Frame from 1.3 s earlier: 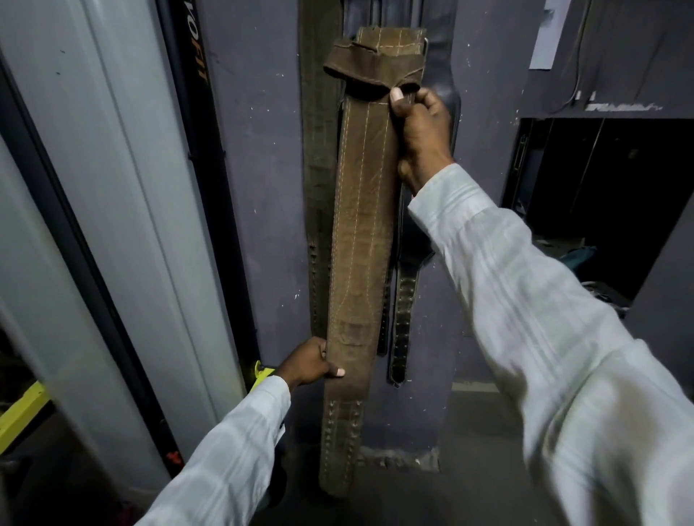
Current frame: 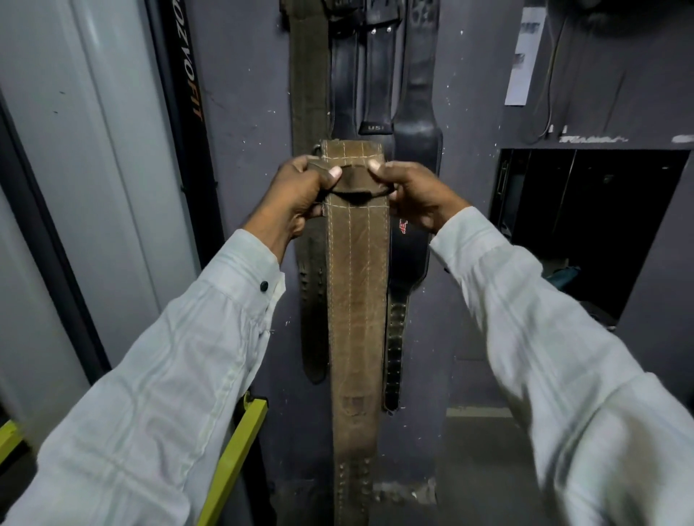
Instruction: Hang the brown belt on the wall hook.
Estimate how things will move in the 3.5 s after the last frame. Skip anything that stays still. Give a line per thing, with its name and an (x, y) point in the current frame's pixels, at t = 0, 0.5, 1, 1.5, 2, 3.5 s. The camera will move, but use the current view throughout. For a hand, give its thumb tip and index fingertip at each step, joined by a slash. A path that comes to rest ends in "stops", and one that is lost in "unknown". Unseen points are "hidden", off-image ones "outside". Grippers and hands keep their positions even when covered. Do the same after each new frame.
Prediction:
brown leather weightlifting belt: (357, 331) (340, 330) (345, 307) (322, 242) (288, 158) (278, 147)
left hand: (336, 178)/(333, 167) (318, 161)/(315, 139) (314, 159)/(286, 135) (299, 120)/(270, 100) (263, 22)/(245, 8) (272, 87)/(252, 60)
right hand: (372, 169)/(371, 175) (355, 191)/(355, 161) (349, 181)/(346, 147) (321, 145)/(325, 108) (283, 52)/(289, 17) (289, 100)/(292, 89)

